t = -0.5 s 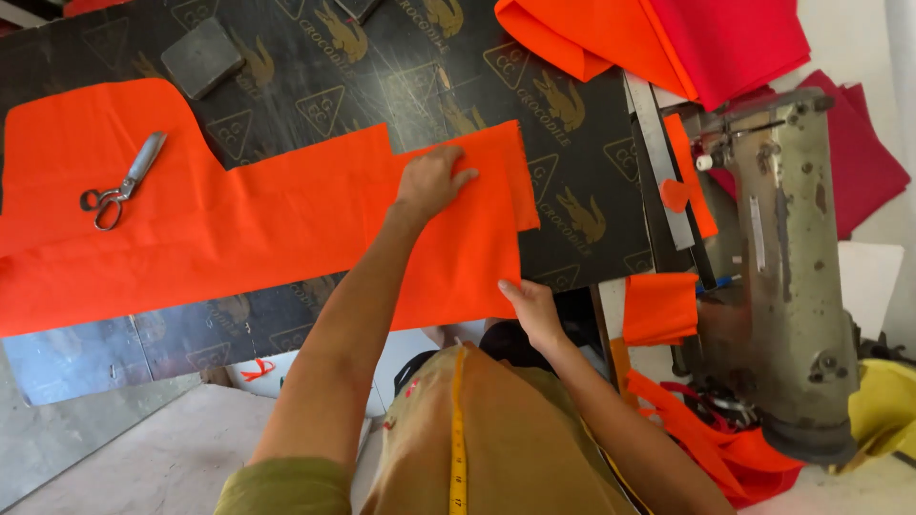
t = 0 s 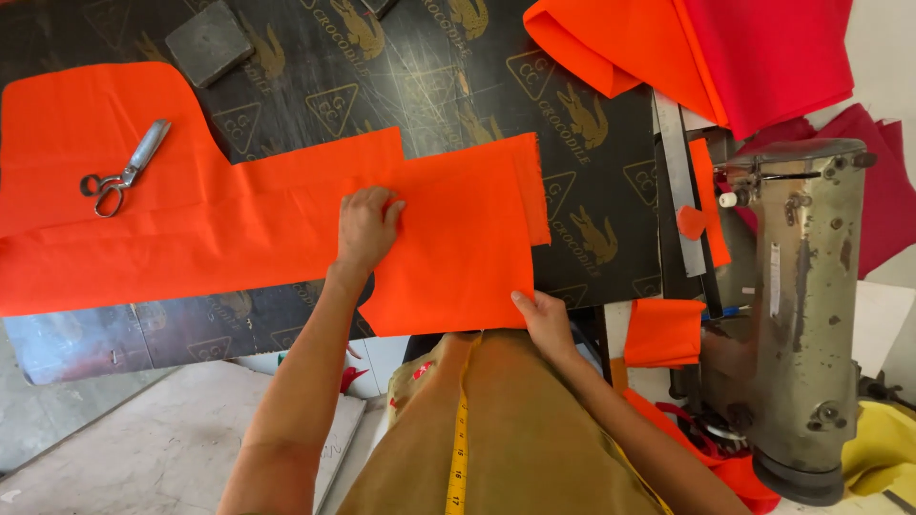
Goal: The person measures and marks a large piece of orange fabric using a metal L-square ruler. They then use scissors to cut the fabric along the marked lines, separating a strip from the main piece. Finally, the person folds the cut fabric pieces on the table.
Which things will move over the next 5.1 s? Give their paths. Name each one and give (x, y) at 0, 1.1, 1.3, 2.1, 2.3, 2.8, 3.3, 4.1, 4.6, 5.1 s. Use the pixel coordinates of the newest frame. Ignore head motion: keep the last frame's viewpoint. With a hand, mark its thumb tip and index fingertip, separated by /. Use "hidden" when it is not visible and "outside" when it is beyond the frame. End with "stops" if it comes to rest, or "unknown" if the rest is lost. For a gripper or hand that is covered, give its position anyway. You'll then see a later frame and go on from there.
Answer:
metal tailor scissors: (127, 173) (127, 173) (127, 173) (127, 173) (127, 173) (127, 173) (127, 173) (127, 173) (131, 172) (312, 139)
left hand: (404, 201)/(397, 199) (412, 186)/(401, 190) (412, 183)/(402, 187) (412, 186)/(401, 188) (411, 186)/(400, 188) (499, 210)/(498, 178) (519, 237)/(496, 170) (516, 238)/(496, 179) (533, 237)/(512, 176) (504, 245)/(487, 173)
right hand: (508, 291)/(504, 297) (524, 284)/(521, 296) (524, 282)/(520, 291) (522, 280)/(519, 296) (522, 281)/(519, 297) (525, 279)/(522, 298) (532, 293)/(534, 302) (323, 171)/(314, 165) (167, 151)/(154, 148) (313, 113)/(289, 112)

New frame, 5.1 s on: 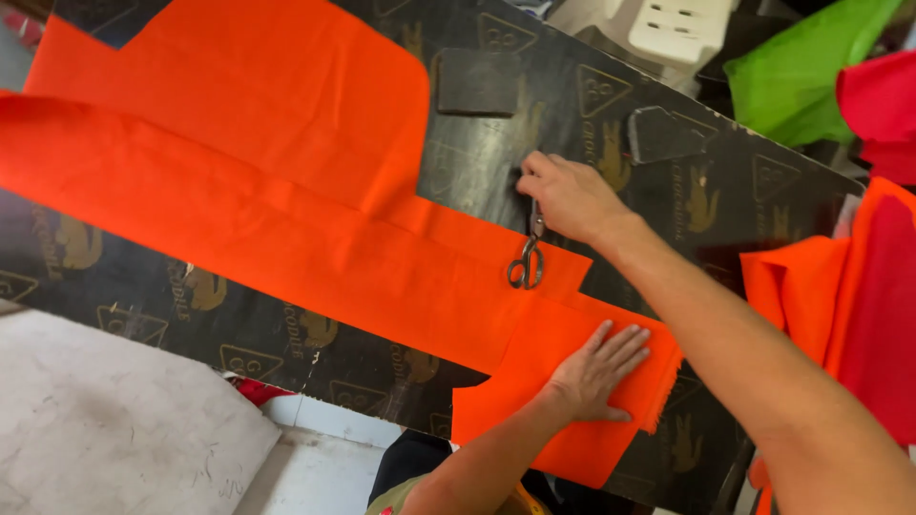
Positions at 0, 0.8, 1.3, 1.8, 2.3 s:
metal tailor scissors: (534, 232) (559, 246) (683, 510) (628, 494) (622, 480)
left hand: (630, 421)/(651, 348) (643, 429)/(652, 354) (647, 433)/(657, 357) (653, 414)/(661, 363) (657, 416)/(664, 362)
right hand: (545, 207)/(523, 190) (531, 283)/(546, 266) outside outside (598, 503)/outside

